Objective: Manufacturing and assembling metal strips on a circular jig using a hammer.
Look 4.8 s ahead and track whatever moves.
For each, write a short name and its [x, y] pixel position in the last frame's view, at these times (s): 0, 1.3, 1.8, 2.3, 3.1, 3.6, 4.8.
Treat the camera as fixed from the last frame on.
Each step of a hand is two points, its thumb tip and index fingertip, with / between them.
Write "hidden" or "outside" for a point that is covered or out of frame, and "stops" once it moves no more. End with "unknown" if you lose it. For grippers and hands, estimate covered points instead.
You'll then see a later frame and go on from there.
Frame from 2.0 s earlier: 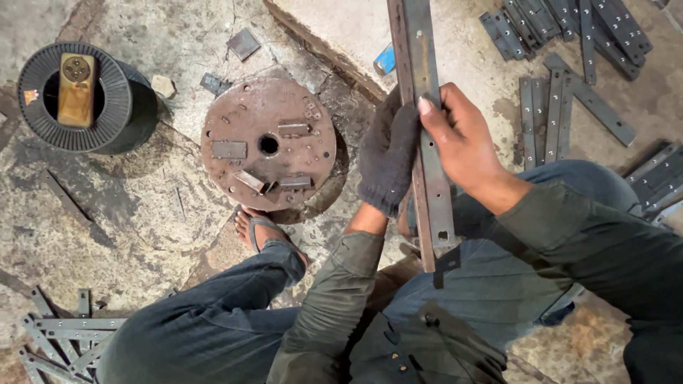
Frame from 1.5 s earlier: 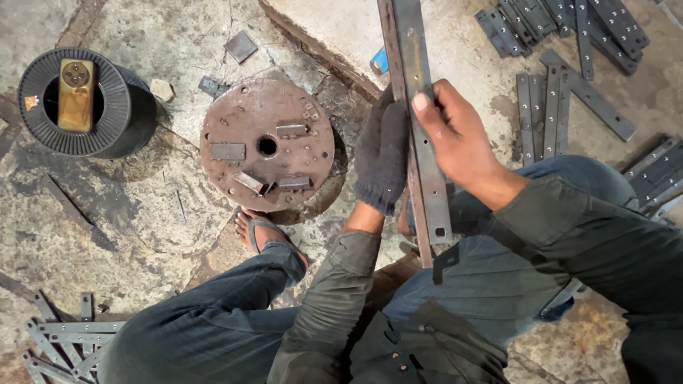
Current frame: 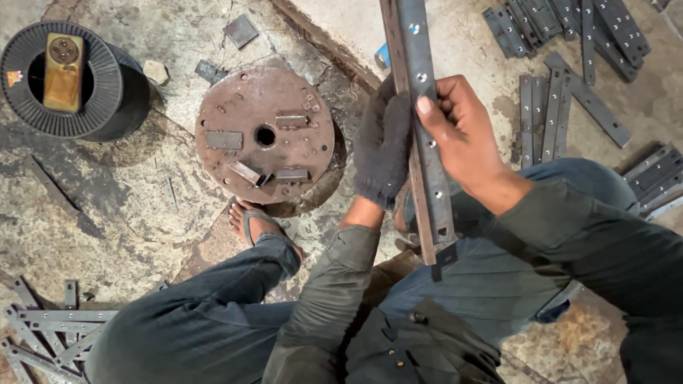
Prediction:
gray perforated metal strip: [427, 112] [427, 106] [427, 105] [427, 108] [432, 112] [424, 121] [296, 147]
long rusty metal bar: [411, 130] [425, 124] [424, 123] [414, 128] [385, 137] [361, 182] [253, 159]
left hand: [401, 101]/[396, 75] [400, 97]/[397, 73] [401, 98]/[396, 74] [399, 98]/[394, 73] [387, 105]/[388, 97] [377, 182]/[368, 184] [302, 186]/[299, 190]
right hand: [422, 104]/[425, 102] [423, 104]/[423, 96] [426, 104]/[425, 98] [425, 104]/[426, 98] [429, 105]/[431, 97] [422, 117]/[425, 107] [394, 99]/[400, 81]

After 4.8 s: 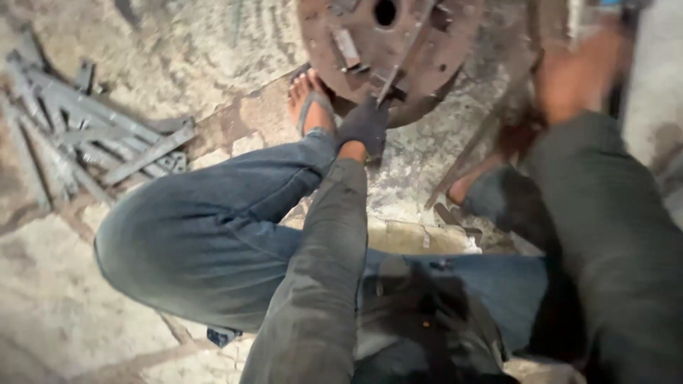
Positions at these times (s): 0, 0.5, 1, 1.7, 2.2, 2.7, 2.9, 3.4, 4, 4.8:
gray perforated metal strip: [409, 48] [402, 53] [407, 47] [410, 52] [401, 61] [415, 35] [414, 43] [400, 39] [413, 61] [424, 5]
blue-headed hammer: [608, 21] [616, 59] [496, 83] [456, 58] [455, 52] [428, 88] [405, 115] [472, 46] [473, 44] [430, 88]
left hand: [387, 103]/[376, 102] [391, 90]/[379, 98] [395, 90]/[387, 84] [396, 102]/[383, 107] [383, 121]/[371, 119] [388, 97]/[382, 99] [388, 97]/[383, 96] [387, 99]/[380, 101] [385, 122]/[377, 122] [397, 85]/[387, 90]
right hand: [558, 61]/[588, 41] [598, 84]/[615, 78] [477, 112]/[494, 125] [459, 91]/[476, 110] [451, 81]/[464, 98] [429, 112]/[447, 130] [409, 136]/[434, 143] [465, 75]/[478, 92] [461, 73]/[471, 92] [434, 110]/[452, 125]

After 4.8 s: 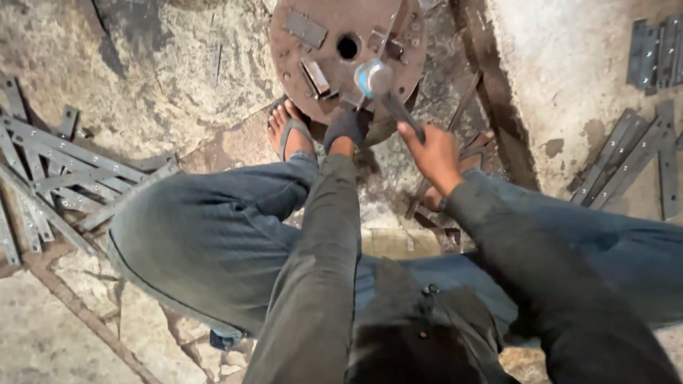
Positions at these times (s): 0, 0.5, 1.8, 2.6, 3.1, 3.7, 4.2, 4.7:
gray perforated metal strip: [384, 46] [377, 72] [383, 75] hidden hidden outside [599, 138] [610, 134]
long rusty metal bar: [450, 130] [450, 130] [450, 130] [450, 130] [497, 134] [491, 121] [681, 172] outside
blue-headed hammer: [395, 106] [422, 71] [585, 78] [652, 95] stops
left hand: [367, 112]/[358, 117] [362, 123]/[357, 127] [377, 138]/[364, 138] [511, 184]/[508, 158] [448, 164]/[435, 160] [443, 151]/[433, 146] [579, 88]/[586, 58] [598, 100]/[606, 71]
right hand: [400, 124]/[417, 139] [420, 101]/[430, 123] [584, 96]/[598, 84] unknown

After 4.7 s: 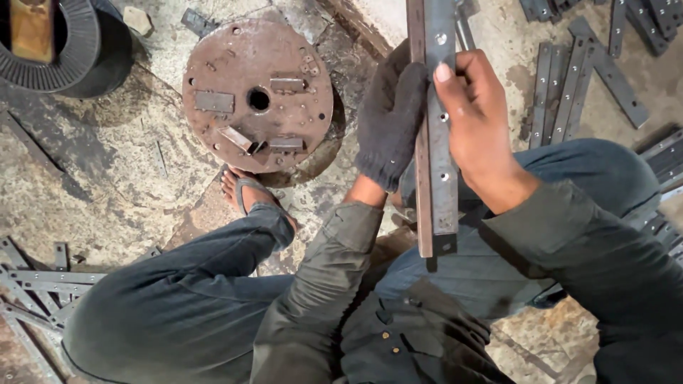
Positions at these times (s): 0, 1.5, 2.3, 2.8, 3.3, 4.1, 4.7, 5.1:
gray perforated metal strip: [443, 91] [449, 95] [450, 96] [449, 97] [468, 98] [447, 92] stops
long rusty metal bar: [422, 119] [428, 127] [429, 128] [428, 132] [410, 123] [428, 125] stops
left hand: [416, 70]/[416, 43] [426, 75]/[423, 46] [428, 78]/[421, 49] [427, 77]/[420, 52] [397, 68]/[395, 37] [423, 77]/[417, 49] [421, 75]/[416, 47] [418, 71]/[414, 44]
right hand: [441, 72]/[439, 80] [448, 74]/[445, 85] [448, 78]/[444, 89] [445, 77]/[442, 85] [484, 61]/[454, 52] [449, 72]/[452, 42] stops

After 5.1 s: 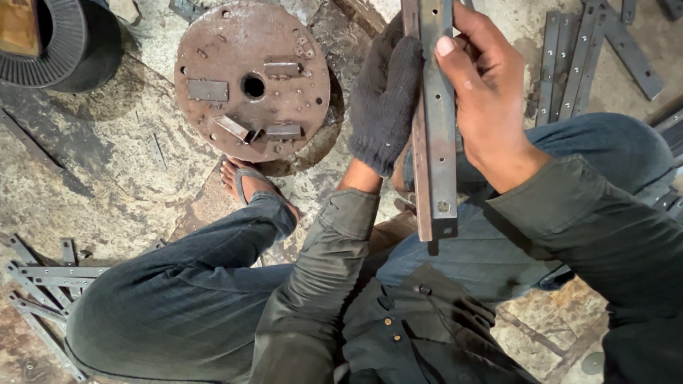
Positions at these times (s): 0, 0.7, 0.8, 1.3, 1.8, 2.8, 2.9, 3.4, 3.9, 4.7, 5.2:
gray perforated metal strip: [438, 67] [440, 73] [436, 76] [401, 94] [321, 90] [278, 103] [276, 104] [276, 105] [284, 97] [284, 86] [291, 107]
long rusty metal bar: [418, 105] [378, 100] [369, 105] [351, 138] [266, 153] stops
blue-headed hammer: [467, 6] [467, 6] [467, 6] [467, 6] [467, 6] [436, 17] [411, 22] [253, 144] [235, 148] [235, 142] [237, 134]
left hand: [409, 49]/[405, 20] [393, 65]/[385, 55] [385, 94]/[376, 89] [363, 139]/[355, 137] [327, 139]/[315, 142] [286, 151]/[284, 152] [285, 151]/[282, 151] [287, 146]/[287, 145] [302, 151]/[297, 151] [301, 145]/[300, 149] [306, 170]/[305, 173]
right hand: [442, 48]/[444, 12] [448, 51]/[452, 19] [442, 54]/[446, 21] [403, 84]/[413, 63] [317, 75]/[326, 64] [462, 48]/[471, 38] [439, 47]/[449, 46] [319, 142]/[343, 141] [310, 144]/[334, 139] [310, 143]/[333, 141] [314, 136]/[340, 139]

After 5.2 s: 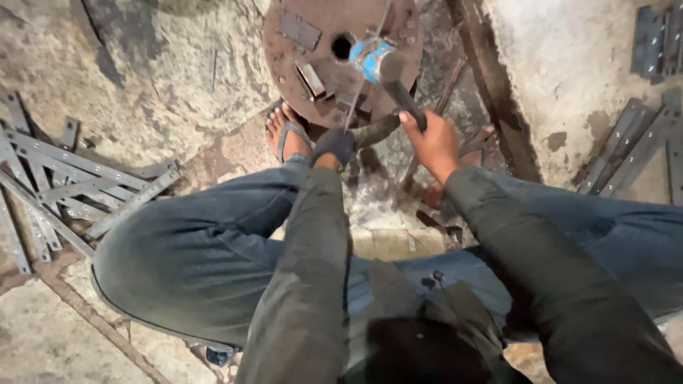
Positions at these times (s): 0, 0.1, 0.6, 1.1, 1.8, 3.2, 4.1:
gray perforated metal strip: [366, 69] [361, 82] [360, 99] [363, 72] [365, 47] [359, 87] [379, 63]
blue-headed hammer: [397, 92] [396, 93] [401, 67] [393, 76] [380, 93] [391, 52] [567, 74]
left hand: [351, 139]/[345, 140] [349, 144]/[345, 147] [345, 166]/[344, 166] [348, 144]/[346, 141] [349, 110]/[348, 105] [353, 146]/[345, 152] [385, 125]/[366, 126]
right hand: [401, 116]/[418, 130] [400, 113]/[417, 131] [405, 93]/[421, 110] [401, 99]/[418, 113] [394, 116]/[413, 129] [404, 76]/[423, 91] [552, 82]/[564, 73]

